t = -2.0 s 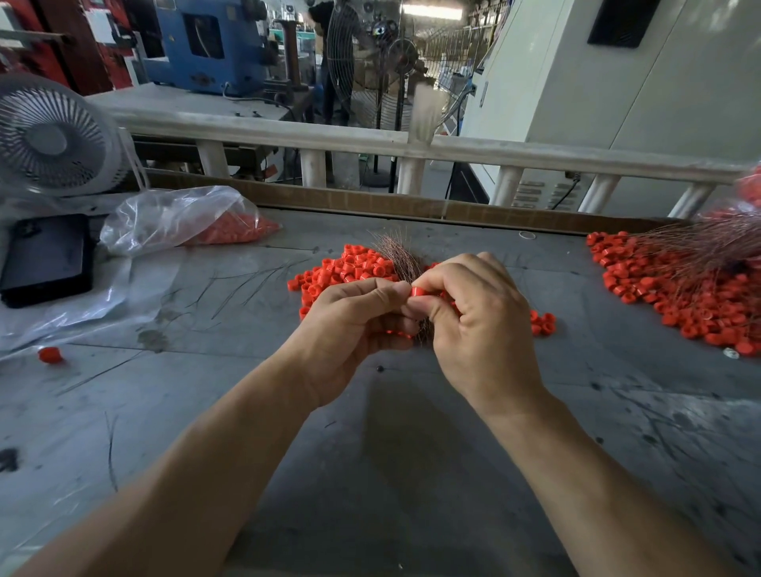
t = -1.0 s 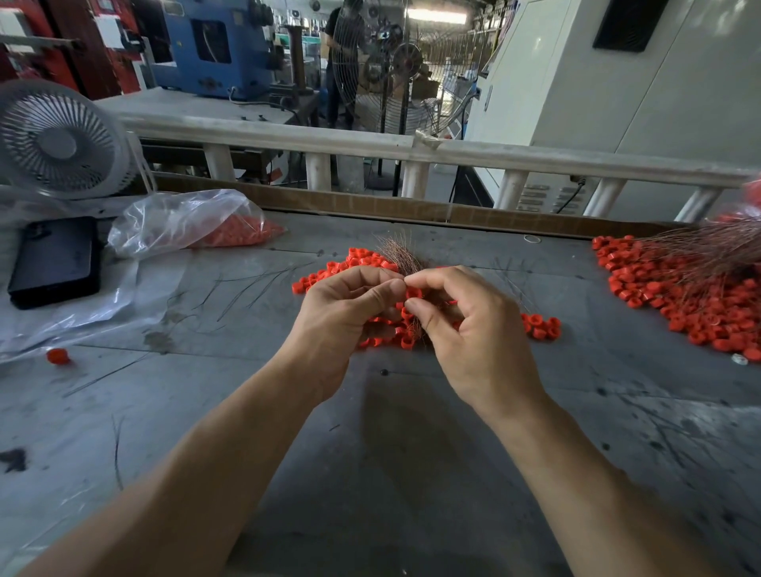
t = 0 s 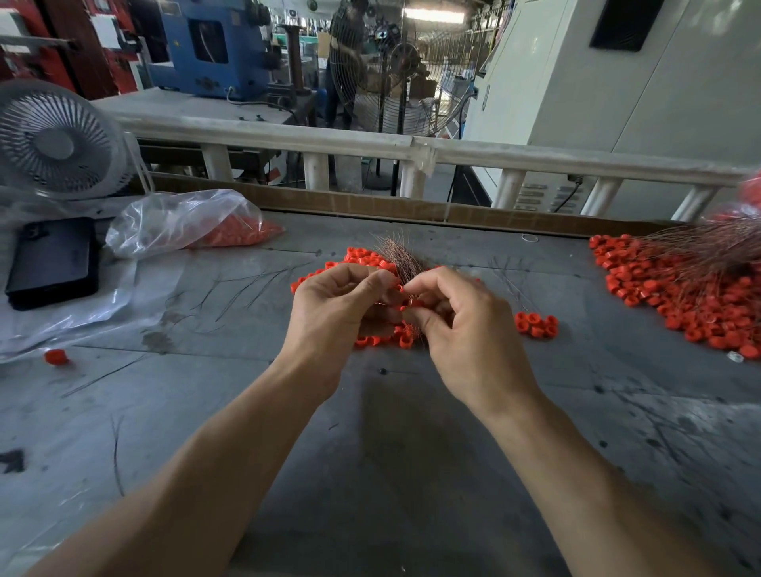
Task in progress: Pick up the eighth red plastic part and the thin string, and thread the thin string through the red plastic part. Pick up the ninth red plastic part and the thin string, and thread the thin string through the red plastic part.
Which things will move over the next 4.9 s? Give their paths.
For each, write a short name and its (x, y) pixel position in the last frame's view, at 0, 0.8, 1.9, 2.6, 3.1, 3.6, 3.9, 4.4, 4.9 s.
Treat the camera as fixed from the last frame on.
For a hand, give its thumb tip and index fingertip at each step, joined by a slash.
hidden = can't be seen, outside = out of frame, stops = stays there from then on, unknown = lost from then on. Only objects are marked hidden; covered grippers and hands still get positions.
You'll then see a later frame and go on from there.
thin copper-colored string: (401, 289) (373, 291) (520, 292) hidden hidden hidden hidden hidden hidden
thin copper-colored string: hidden hidden hidden hidden hidden (424, 287) (395, 290) (407, 275) (472, 243)
left hand: (386, 277)/(389, 285) (345, 267)/(348, 269) (364, 292)/(374, 295) (383, 338)/(383, 321) (371, 327)/(378, 319) (388, 316)/(388, 315) (405, 298)/(411, 300) (375, 266)/(375, 269) (388, 321)/(384, 309)
right hand: (408, 312)/(404, 297) (415, 319)/(412, 312) (531, 293)/(528, 294) (438, 295)/(439, 288) (434, 297)/(428, 288) (432, 287)/(426, 283) (405, 287)/(399, 276) (425, 282)/(423, 282) (482, 259)/(473, 261)

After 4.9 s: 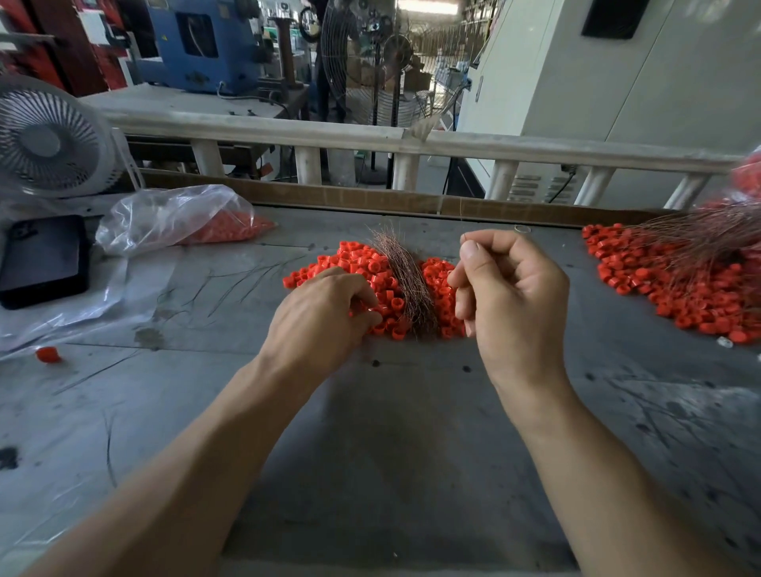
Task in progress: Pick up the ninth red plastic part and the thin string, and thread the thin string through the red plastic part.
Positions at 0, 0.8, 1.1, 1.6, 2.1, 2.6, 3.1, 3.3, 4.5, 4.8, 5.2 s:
thin copper-colored string: (461, 233) (413, 273) (411, 273) (410, 273) (412, 276) (419, 273) (419, 276) (418, 277) hidden hidden hidden
left hand: (380, 313)/(376, 302) (394, 282)/(391, 272) (396, 286)/(396, 263) (399, 287)/(398, 266) (397, 287)/(396, 268) (393, 280)/(399, 270) (395, 283)/(401, 274) (394, 283)/(405, 265) (391, 280)/(393, 275) stops
right hand: (471, 248)/(462, 251) (423, 273)/(417, 276) (417, 274)/(411, 273) (416, 272)/(412, 274) (415, 277)/(411, 287) (422, 273)/(420, 275) (425, 275)/(420, 278) (422, 277)/(417, 281) (479, 308)/(476, 311) (452, 322)/(468, 335) (440, 286)/(445, 282)

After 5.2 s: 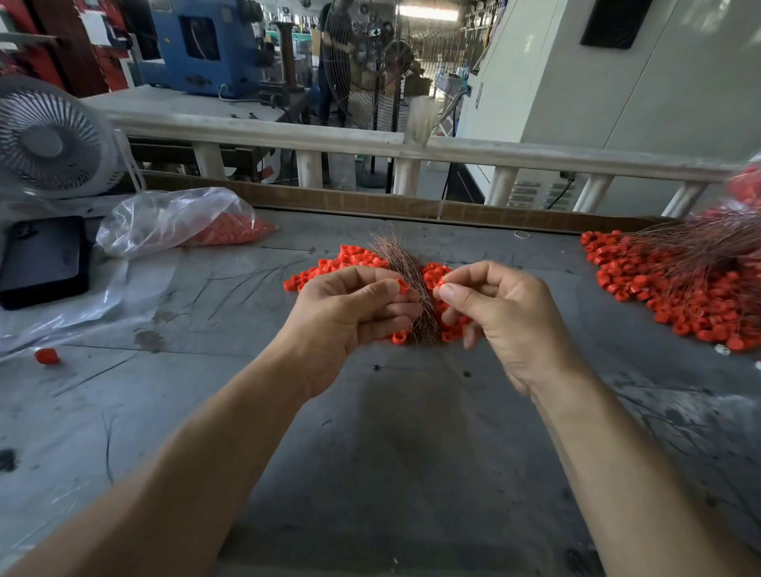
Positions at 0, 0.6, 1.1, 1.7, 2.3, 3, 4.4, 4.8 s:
small red plastic cap: (402, 287) (406, 281) (414, 283) (414, 284) (411, 286) (417, 286) hidden hidden
left hand: (397, 285)/(399, 282) (400, 286)/(402, 277) (403, 289)/(405, 279) (405, 292)/(405, 282) (402, 289)/(412, 285) (403, 291)/(418, 293) (392, 293)/(390, 292) (366, 272)/(357, 273)
right hand: (442, 292)/(447, 288) (422, 288)/(427, 283) (422, 288)/(422, 282) (423, 292)/(420, 286) (410, 295)/(412, 283) (419, 287)/(422, 289) (404, 296)/(396, 290) (413, 304)/(399, 302)

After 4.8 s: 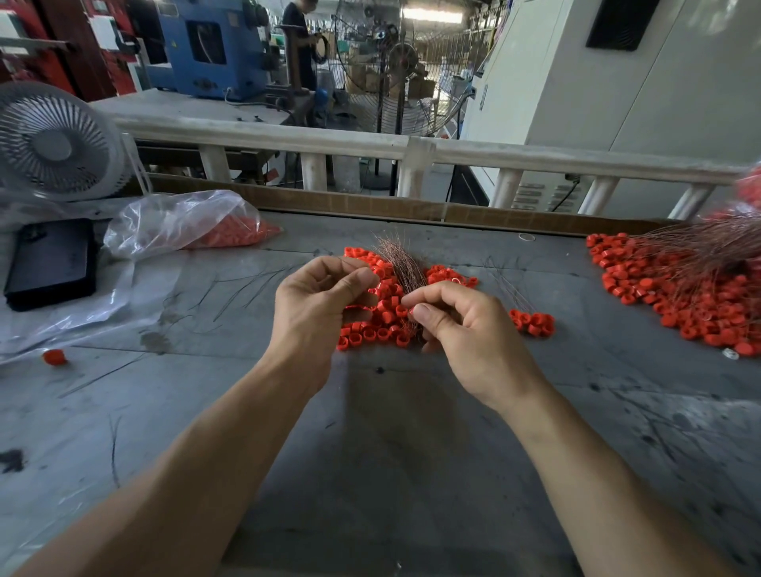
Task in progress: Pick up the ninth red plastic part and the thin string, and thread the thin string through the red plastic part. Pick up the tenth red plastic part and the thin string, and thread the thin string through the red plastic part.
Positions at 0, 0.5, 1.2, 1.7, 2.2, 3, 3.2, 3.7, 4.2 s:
thin copper-colored string: (390, 292) (386, 288) (518, 294) hidden hidden hidden hidden hidden hidden
thin copper-colored string: hidden hidden hidden hidden hidden (412, 310) (418, 301) (422, 266) (413, 289)
left hand: (370, 275)/(362, 276) (352, 266)/(353, 269) (359, 292)/(365, 293) (358, 298)/(365, 302) (404, 333)/(403, 318) (410, 308)/(408, 314) (419, 302)/(414, 310) (396, 274)/(401, 281) (405, 282)/(406, 289)
right hand: (417, 306)/(403, 304) (423, 310)/(414, 305) (537, 300)/(537, 304) (469, 297)/(465, 294) (429, 308)/(425, 302) (413, 319)/(408, 311) (408, 317)/(406, 308) (450, 268)/(437, 269) (419, 296)/(408, 310)

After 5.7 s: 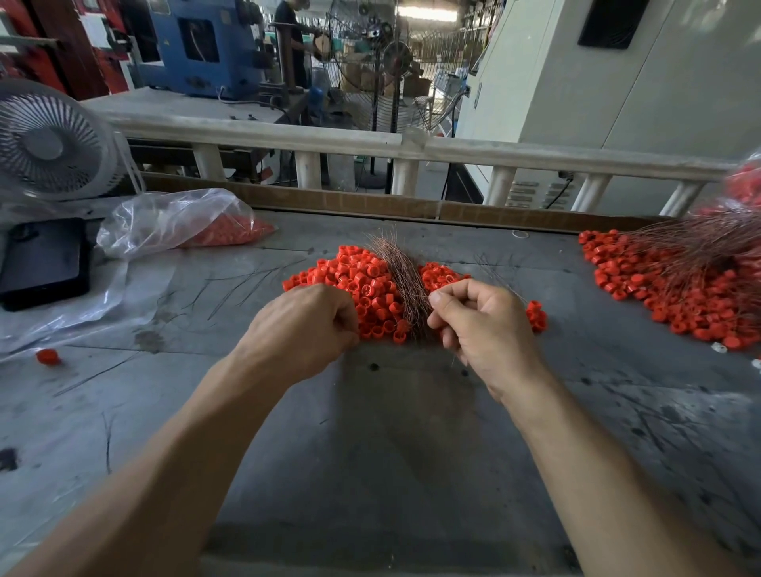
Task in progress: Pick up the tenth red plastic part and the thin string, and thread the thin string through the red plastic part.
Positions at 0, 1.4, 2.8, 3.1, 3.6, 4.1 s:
thin copper-colored string: (428, 292) (415, 284) (418, 285) (413, 293) hidden hidden
left hand: (354, 335)/(351, 333) (402, 294)/(407, 269) (395, 285)/(405, 268) (395, 279)/(403, 268) (391, 283)/(396, 276) (393, 290)/(399, 280)
right hand: (435, 294)/(432, 304) (416, 286)/(414, 292) (429, 289)/(413, 284) (423, 298)/(404, 288) (491, 286)/(483, 292) (454, 319)/(469, 335)

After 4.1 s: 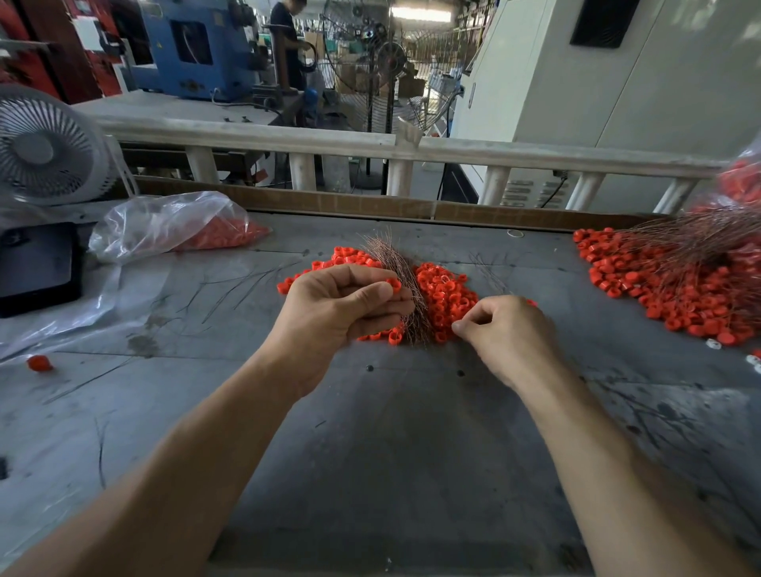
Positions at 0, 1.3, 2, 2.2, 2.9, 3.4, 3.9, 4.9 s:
thin copper-colored string: hidden hidden hidden hidden hidden hidden (386, 294) (363, 286)
left hand: (388, 291)/(394, 281) (398, 303)/(404, 291) (398, 307)/(403, 294) (393, 299)/(398, 295) (389, 293)/(402, 297) (392, 293)/(402, 300) (385, 293)/(390, 294) (341, 270)/(341, 269)
right hand: (450, 319)/(465, 334) (421, 290)/(423, 283) (410, 305)/(406, 297) (401, 309)/(398, 295) (403, 295)/(410, 295) (407, 292)/(411, 299) (392, 299)/(393, 282) (399, 315)/(390, 307)

